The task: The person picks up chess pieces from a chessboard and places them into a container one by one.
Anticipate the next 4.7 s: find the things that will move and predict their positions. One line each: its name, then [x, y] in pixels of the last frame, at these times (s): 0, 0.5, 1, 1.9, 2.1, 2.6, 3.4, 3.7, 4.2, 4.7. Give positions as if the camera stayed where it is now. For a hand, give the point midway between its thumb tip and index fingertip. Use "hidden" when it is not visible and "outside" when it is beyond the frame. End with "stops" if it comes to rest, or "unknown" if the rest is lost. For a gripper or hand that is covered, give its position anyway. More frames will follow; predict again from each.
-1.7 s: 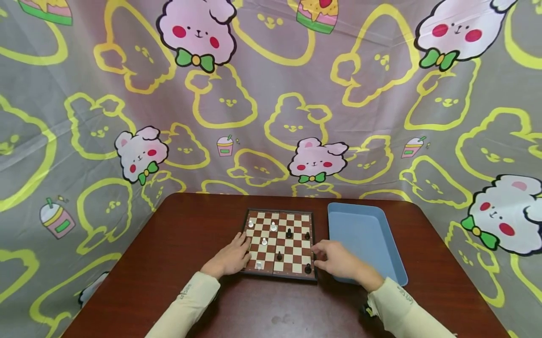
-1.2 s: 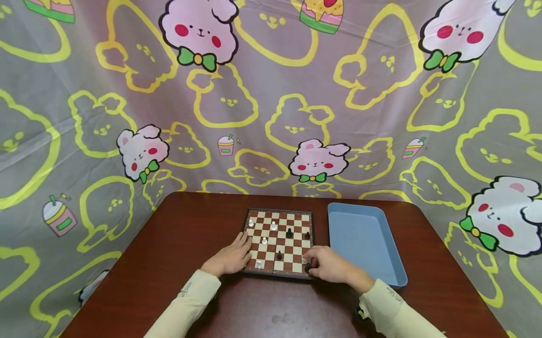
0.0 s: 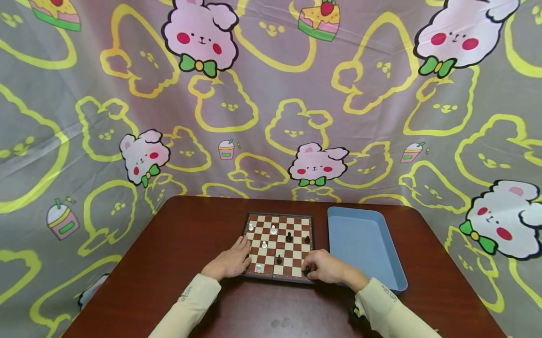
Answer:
black chess piece: [307, 271] [309, 266] [320, 246] [337, 224] [339, 224] [339, 221] [338, 222] [338, 220] [332, 225] [332, 225]
right hand: [305, 275] [305, 269] [317, 250] [334, 227] [335, 227] [336, 225] [335, 226] [336, 224] [337, 222] [323, 224]

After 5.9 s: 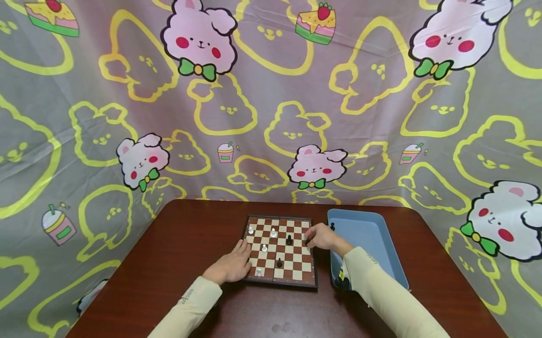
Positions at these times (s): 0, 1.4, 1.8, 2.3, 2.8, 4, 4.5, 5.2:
black chess piece: [307, 241] [306, 244] [305, 244] [305, 243] [309, 236] [335, 224] [343, 221] [345, 224]
right hand: [306, 244] [304, 249] [303, 249] [302, 247] [308, 240] [334, 227] [341, 224] [343, 226]

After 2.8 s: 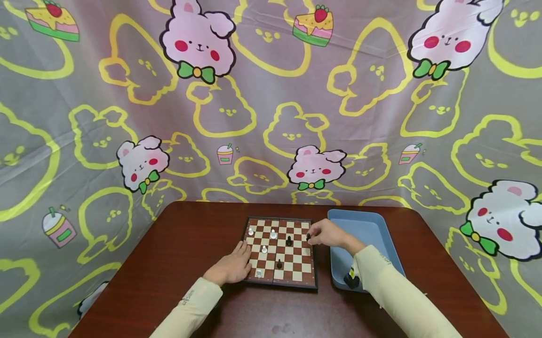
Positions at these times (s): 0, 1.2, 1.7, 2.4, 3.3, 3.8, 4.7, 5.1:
black chess piece: [309, 237] [334, 224] [342, 222] [343, 225] [332, 239] stops
right hand: [307, 240] [334, 228] [341, 224] [343, 226] [344, 224] [336, 222] [312, 226] [304, 231]

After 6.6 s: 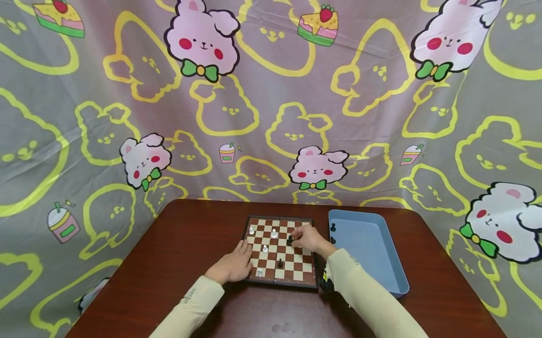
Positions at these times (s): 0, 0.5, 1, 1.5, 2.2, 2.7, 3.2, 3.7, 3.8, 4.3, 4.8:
black chess piece: [290, 240] [290, 240] [290, 241] [290, 241] [293, 238] [306, 230] [319, 226] [334, 224] [336, 223] [346, 225] [351, 228]
right hand: [290, 241] [288, 242] [287, 242] [288, 243] [291, 239] [303, 233] [317, 229] [331, 227] [334, 226] [344, 226] [349, 232]

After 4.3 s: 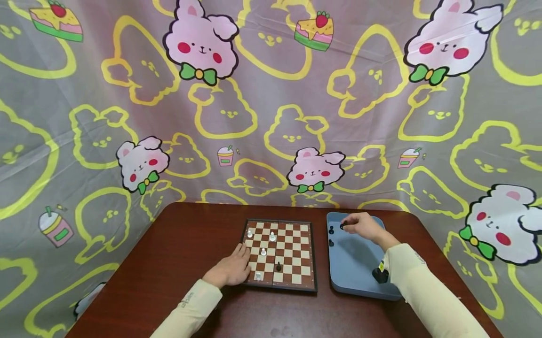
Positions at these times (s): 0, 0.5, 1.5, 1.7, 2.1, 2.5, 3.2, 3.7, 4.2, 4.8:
black chess piece: [344, 225] [349, 229] [335, 233] stops
right hand: [342, 227] [347, 232] [333, 228] [324, 229] [311, 235] [297, 245] [282, 262] [278, 266] stops

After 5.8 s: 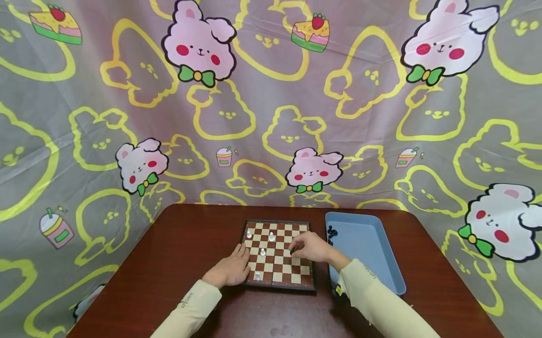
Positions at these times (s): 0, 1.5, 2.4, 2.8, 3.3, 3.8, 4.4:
black chess piece: [294, 250] [328, 231] [343, 230] [347, 231] [341, 240] [341, 240] hidden
right hand: [289, 255] [324, 233] [340, 233] [344, 235] [346, 234] [341, 233] [322, 238]

